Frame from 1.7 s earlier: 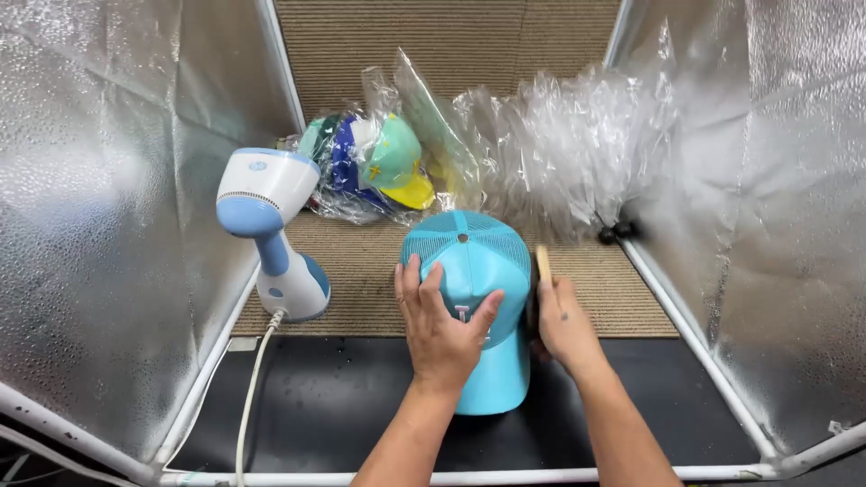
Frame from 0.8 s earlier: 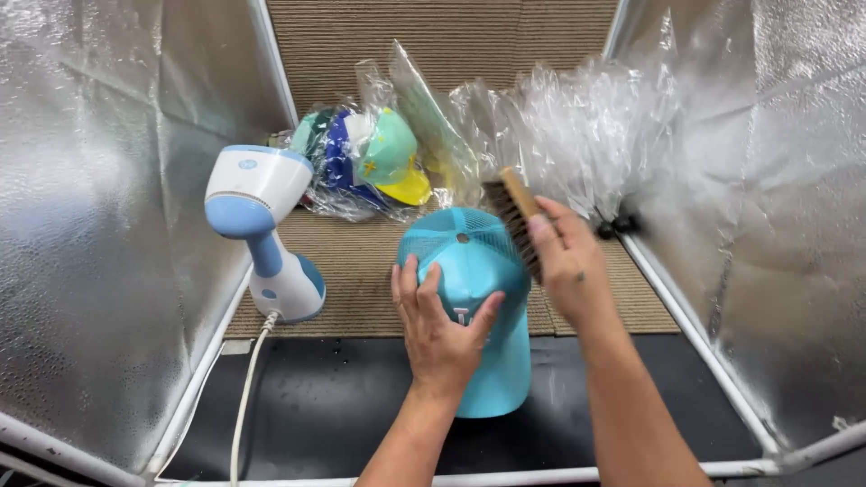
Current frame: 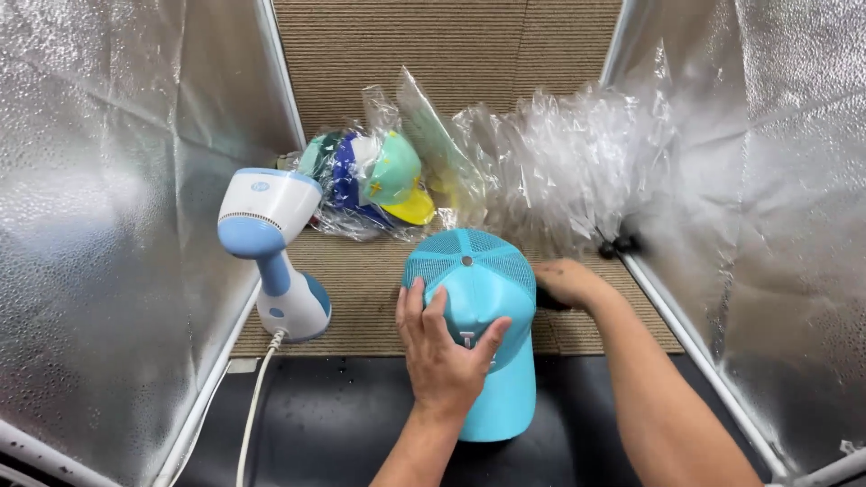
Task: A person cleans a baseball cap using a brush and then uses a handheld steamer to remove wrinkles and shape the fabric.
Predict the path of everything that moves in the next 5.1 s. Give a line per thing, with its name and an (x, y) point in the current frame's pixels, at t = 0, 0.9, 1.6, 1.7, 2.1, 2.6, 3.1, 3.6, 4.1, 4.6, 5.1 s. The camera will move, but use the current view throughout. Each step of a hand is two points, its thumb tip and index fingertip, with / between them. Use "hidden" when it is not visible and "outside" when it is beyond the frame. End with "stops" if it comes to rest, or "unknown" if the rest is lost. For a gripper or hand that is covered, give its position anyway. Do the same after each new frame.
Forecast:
wooden bristle brush: (547, 294) (465, 220) (433, 227) (387, 283) (439, 233) (393, 290) (388, 325) (431, 237) (420, 242) (382, 298) (387, 315)
left hand: (506, 324)/(446, 291) (474, 223)/(461, 219) (446, 226)/(429, 230) (402, 265)/(395, 268) (436, 253)/(423, 242) (397, 301)/(394, 299) (387, 321)/(387, 332) (435, 261)/(412, 241) (429, 270)/(407, 244) (383, 304)/(375, 308) (390, 315)/(385, 330)
right hand: (526, 273)/(521, 278) (490, 290)/(512, 266) (495, 292)/(513, 268) (496, 292)/(516, 268) (493, 278)/(513, 267) (483, 237)/(497, 235) stops

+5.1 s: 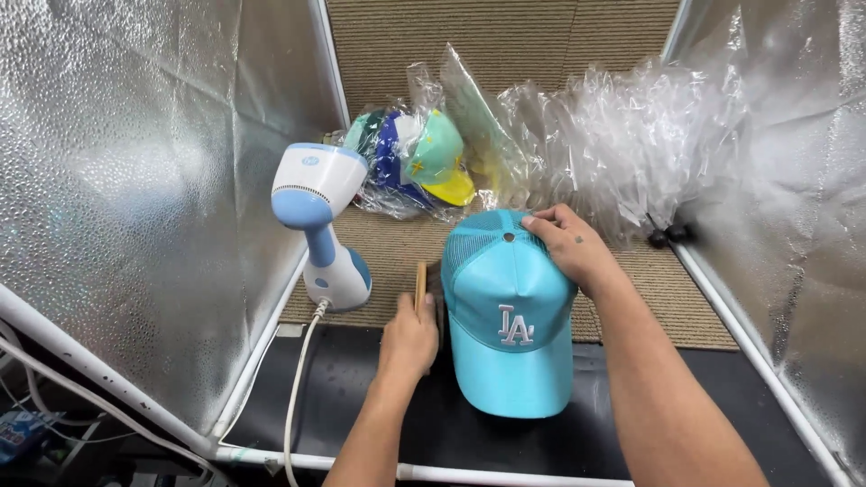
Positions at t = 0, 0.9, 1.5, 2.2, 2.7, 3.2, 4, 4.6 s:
wooden bristle brush: (425, 295) (430, 245) (471, 224) (466, 211) (432, 254) (501, 207) (442, 240) (431, 255)
left hand: (428, 294)/(422, 309) (428, 242)/(422, 248) (463, 235)/(451, 221) (466, 205)/(457, 210) (475, 233)/(462, 238) (498, 204)/(488, 203) (467, 218)/(455, 221) (460, 223)/(447, 226)
right hand: (527, 222)/(534, 221) (530, 237)/(543, 227) (534, 254)/(566, 236) (538, 258)/(563, 240) (542, 255)/(564, 243) stops

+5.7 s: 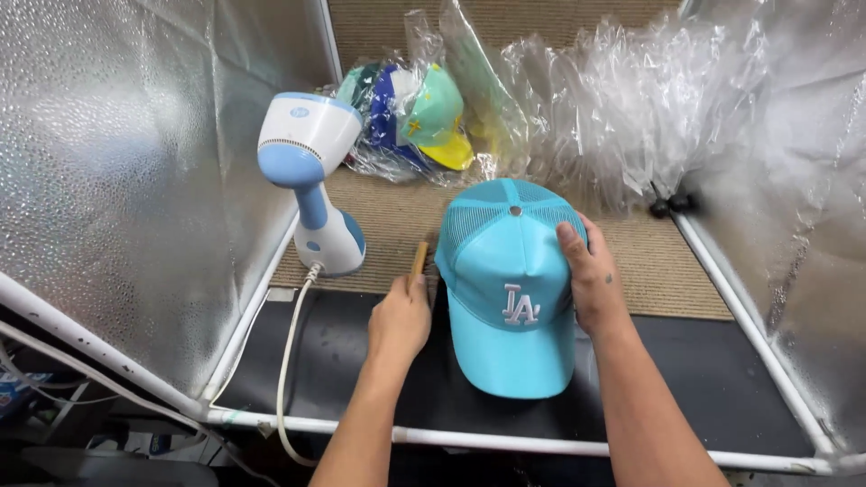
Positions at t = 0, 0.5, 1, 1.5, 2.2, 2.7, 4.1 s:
wooden bristle brush: (422, 269) (404, 235) (564, 157) (546, 170) (501, 198) (611, 242) (610, 213)
left hand: (421, 275)/(412, 279) (405, 253)/(386, 232) (545, 285)/(510, 244) (546, 291)/(515, 250) (457, 188)/(461, 183) (475, 193)/(474, 175) (476, 189)/(475, 178)
right hand: (555, 216)/(568, 210) (541, 229)/(581, 204) (578, 176)/(583, 147) (555, 159)/(558, 172) (513, 212)/(513, 181) (636, 230)/(625, 230) (614, 230)/(636, 205)

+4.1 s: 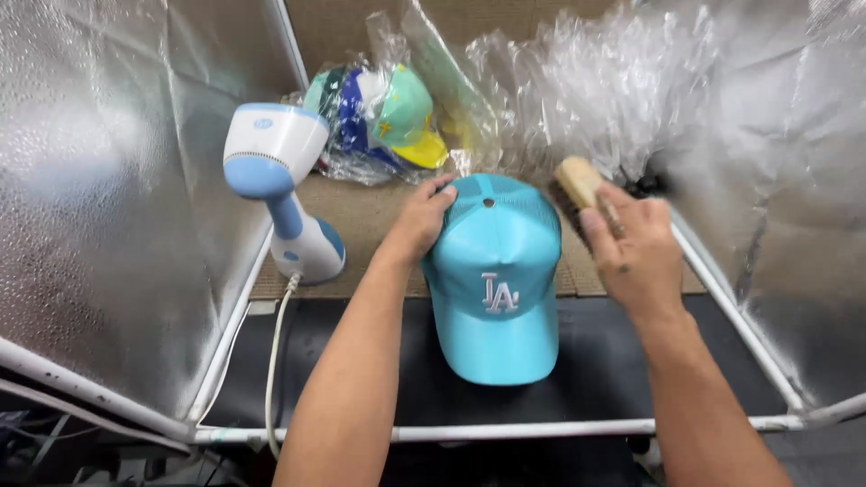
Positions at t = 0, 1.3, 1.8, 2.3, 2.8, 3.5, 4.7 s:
turquoise LA baseball cap: (494, 276) (494, 276) (494, 275) (493, 276) (491, 281) (494, 279) (507, 253)
wooden bristle brush: (585, 200) (605, 299) (608, 275) (546, 319) (521, 206) (581, 233) hidden
left hand: (455, 186)/(453, 176) (454, 191)/(459, 173) (455, 189)/(457, 174) (455, 191)/(456, 176) (455, 193)/(454, 178) (456, 185)/(447, 180) (484, 293)/(432, 271)
right hand: (590, 217)/(609, 190) (619, 328)/(623, 284) (620, 302)/(631, 260) (562, 335)/(560, 292) (538, 228)/(546, 196) (581, 223)/(581, 231) (521, 180)/(517, 180)

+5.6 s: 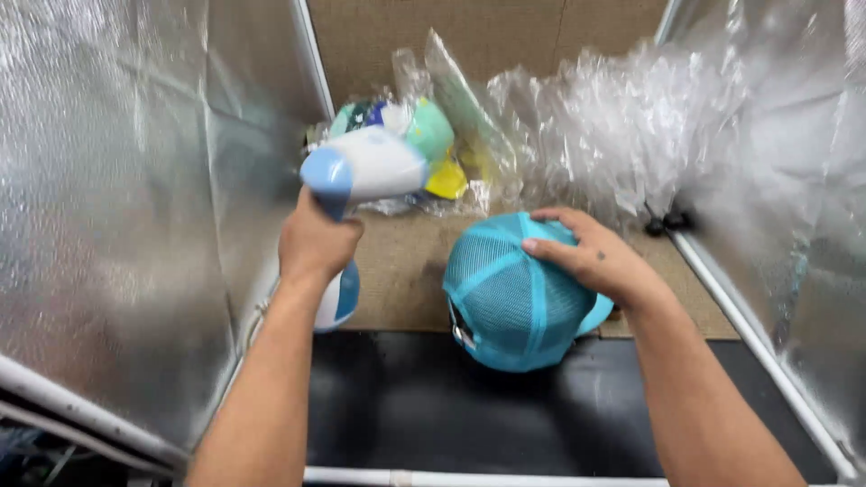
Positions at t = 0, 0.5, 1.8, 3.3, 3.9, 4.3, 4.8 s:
turquoise LA baseball cap: (522, 291) (521, 288) (528, 312) stops
white and blue handheld steamer: (332, 223) (379, 260) (393, 224) (389, 222) (367, 252) (378, 239) (381, 250)
left hand: (348, 227)/(325, 193) (409, 256)/(404, 245) (441, 223)/(425, 211) (434, 215)/(418, 208) (405, 251)/(385, 235) (425, 237)/(403, 227) (399, 259)/(397, 241)
right hand: (525, 246)/(532, 217) (569, 210)/(569, 196) (550, 227)/(536, 223) (552, 232)/(535, 223) stops

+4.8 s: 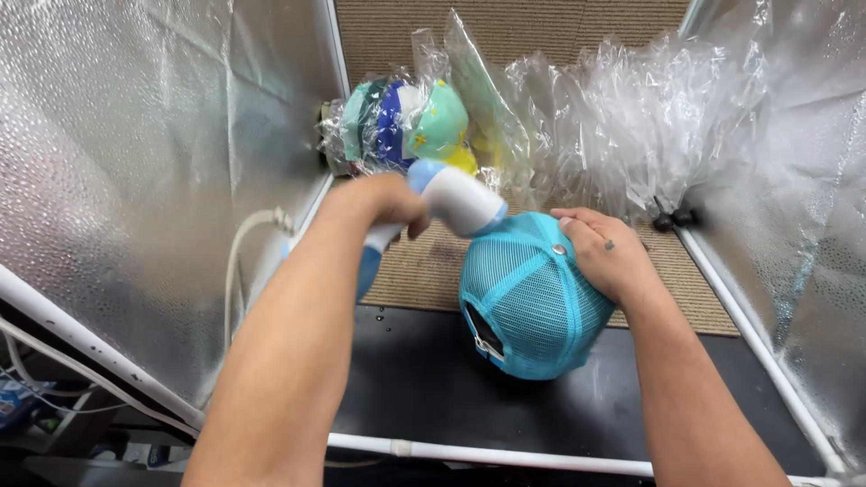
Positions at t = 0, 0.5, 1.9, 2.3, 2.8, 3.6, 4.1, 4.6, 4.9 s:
white and blue handheld steamer: (392, 223) (375, 276) (434, 179) (382, 196) (352, 262) (354, 294) (367, 304) (364, 322) (372, 300)
left hand: (410, 234)/(408, 218) (393, 290)/(394, 271) (452, 194)/(447, 183) (414, 211)/(404, 192) (410, 271)/(387, 240) (387, 308)/(374, 270) (409, 306)/(390, 278) (400, 327)/(394, 314) (406, 304)/(402, 297)
right hand: (567, 219)/(550, 211) (562, 221)/(546, 213) (559, 222)/(543, 215) (560, 222)/(540, 216) (556, 223)/(541, 216) (517, 259)/(532, 205) (529, 223)/(531, 206) stops

